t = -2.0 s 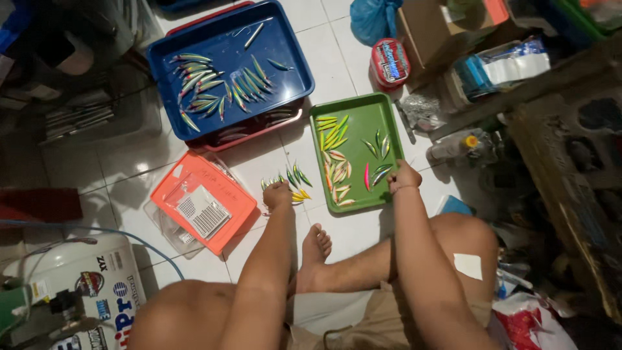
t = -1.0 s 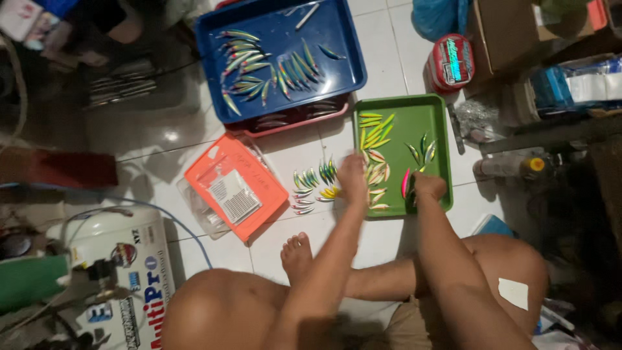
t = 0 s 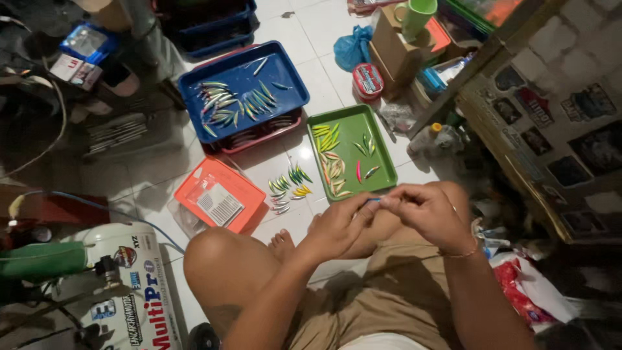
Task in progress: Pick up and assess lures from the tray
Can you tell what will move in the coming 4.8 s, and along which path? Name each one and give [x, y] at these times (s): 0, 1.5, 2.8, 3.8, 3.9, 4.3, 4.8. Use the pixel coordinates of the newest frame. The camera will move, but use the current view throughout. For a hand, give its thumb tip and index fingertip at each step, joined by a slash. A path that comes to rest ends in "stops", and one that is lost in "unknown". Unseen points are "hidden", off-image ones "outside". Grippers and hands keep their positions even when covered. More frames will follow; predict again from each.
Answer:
green and teal fishing lure: [374, 200] [334, 173] [358, 201] [358, 201] [358, 201] [354, 201] [353, 196]
thin wooden toothpick: hidden [458, 211] [377, 192] [377, 194] [380, 194] [422, 208] [458, 220]
left hand: [376, 201]/[384, 195] [332, 181]/[336, 172] [354, 201]/[363, 195] [355, 201]/[363, 195] [355, 202]/[363, 195] [349, 199]/[357, 194] [353, 206]/[349, 196]
right hand: [383, 203]/[383, 198] [463, 217]/[465, 214] [387, 195]/[387, 191] [388, 197]/[387, 196] [391, 196]/[390, 195] [440, 196]/[441, 192] [466, 224]/[468, 223]

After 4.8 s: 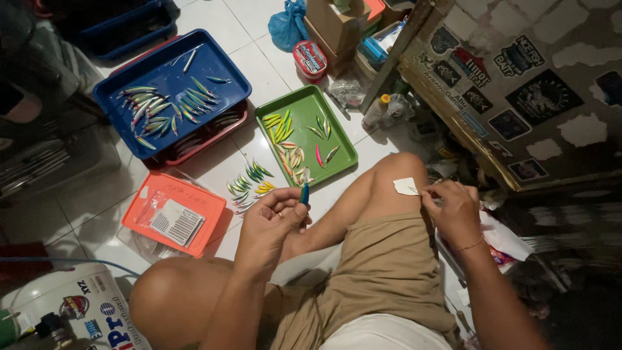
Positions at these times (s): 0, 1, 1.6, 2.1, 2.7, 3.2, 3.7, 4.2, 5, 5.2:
green and teal fishing lure: [304, 194] [313, 199] [311, 205] [311, 205] [290, 185] [231, 173] [231, 156] [246, 185] hidden hidden
green and teal fishing lure: [315, 131] [315, 131] [315, 131] [315, 131] [315, 131] [315, 131] [311, 137] [297, 144] [314, 149] [273, 159]
thin wooden toothpick: [415, 191] [399, 185] [330, 199] [329, 198] hidden hidden hidden hidden hidden hidden
left hand: [304, 206]/[301, 194] [319, 211]/[305, 196] [318, 215]/[306, 199] [318, 215]/[306, 198] [293, 196]/[285, 182] [225, 171]/[234, 166] [237, 158]/[237, 161] [253, 185]/[251, 188] [304, 139]/[305, 137] [277, 164]/[281, 157]
right hand: [423, 193]/[424, 192] [408, 191]/[406, 189] [342, 203]/[341, 198] [343, 202]/[340, 199] [356, 146]/[354, 143] [329, 114]/[328, 118] [320, 142]/[321, 140] [303, 147]/[305, 154] [326, 157]/[332, 143] [404, 167]/[405, 149]

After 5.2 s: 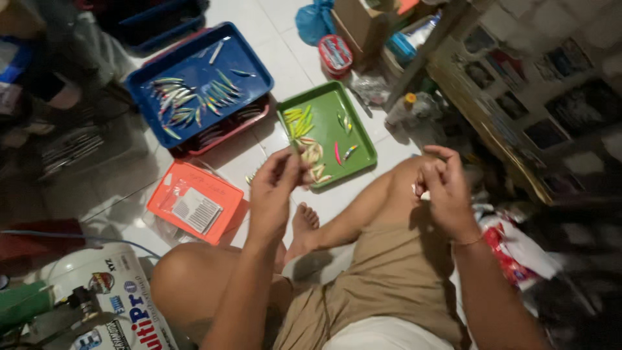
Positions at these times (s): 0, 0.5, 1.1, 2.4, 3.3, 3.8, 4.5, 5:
green and teal fishing lure: [294, 154] [320, 181] [320, 182] [324, 214] [326, 211] [321, 207] [325, 216] [327, 216]
thin wooden toothpick: hidden [433, 196] [431, 193] [358, 205] [362, 198] [364, 198] [357, 198] [358, 202]
left hand: [297, 158]/[302, 151] [316, 188]/[323, 183] [317, 189]/[323, 183] [341, 214]/[340, 210] [340, 213]/[340, 209] [335, 207]/[344, 197] [332, 209]/[354, 205] [331, 209]/[354, 205]
right hand: [426, 168]/[428, 149] [441, 197]/[443, 194] [441, 198]/[442, 197] [371, 205]/[370, 201] [377, 200]/[374, 197] [375, 200]/[377, 193] [367, 202]/[369, 197] [369, 205]/[370, 206]

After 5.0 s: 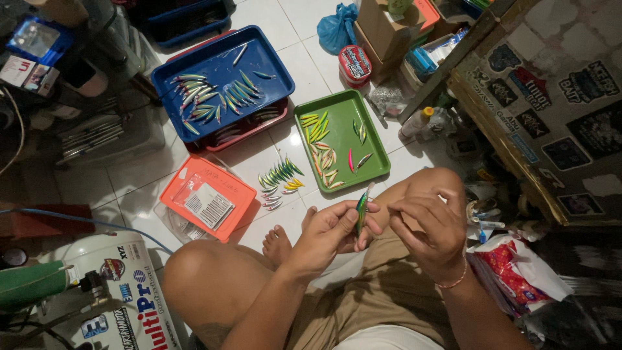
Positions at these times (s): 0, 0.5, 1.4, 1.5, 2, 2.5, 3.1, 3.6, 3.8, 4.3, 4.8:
green and teal fishing lure: [362, 210] [363, 202] [359, 207] [359, 208] [362, 202] [358, 209] [360, 210] [358, 209] [337, 196] [271, 139] [284, 169]
thin wooden toothpick: [381, 204] [390, 203] [381, 203] [381, 203] [389, 199] [382, 201] [382, 202] [413, 171] [424, 160] hidden hidden
left hand: [354, 209]/[376, 207] [362, 214]/[365, 202] [365, 218]/[355, 205] [365, 218]/[355, 205] [357, 208]/[367, 206] [350, 204]/[374, 210] [353, 206]/[375, 212] [349, 203]/[373, 210] [329, 189]/[352, 192] [273, 136]/[272, 137] [295, 169]/[294, 174]
right hand: [392, 208]/[393, 208] [398, 203]/[401, 200] [391, 209]/[392, 205] [392, 208]/[393, 205] [400, 200]/[401, 196] [388, 207]/[393, 202] [393, 206]/[396, 203] [401, 200]/[406, 195] [421, 172]/[426, 163] [336, 148]/[337, 139] [361, 141]/[362, 143]

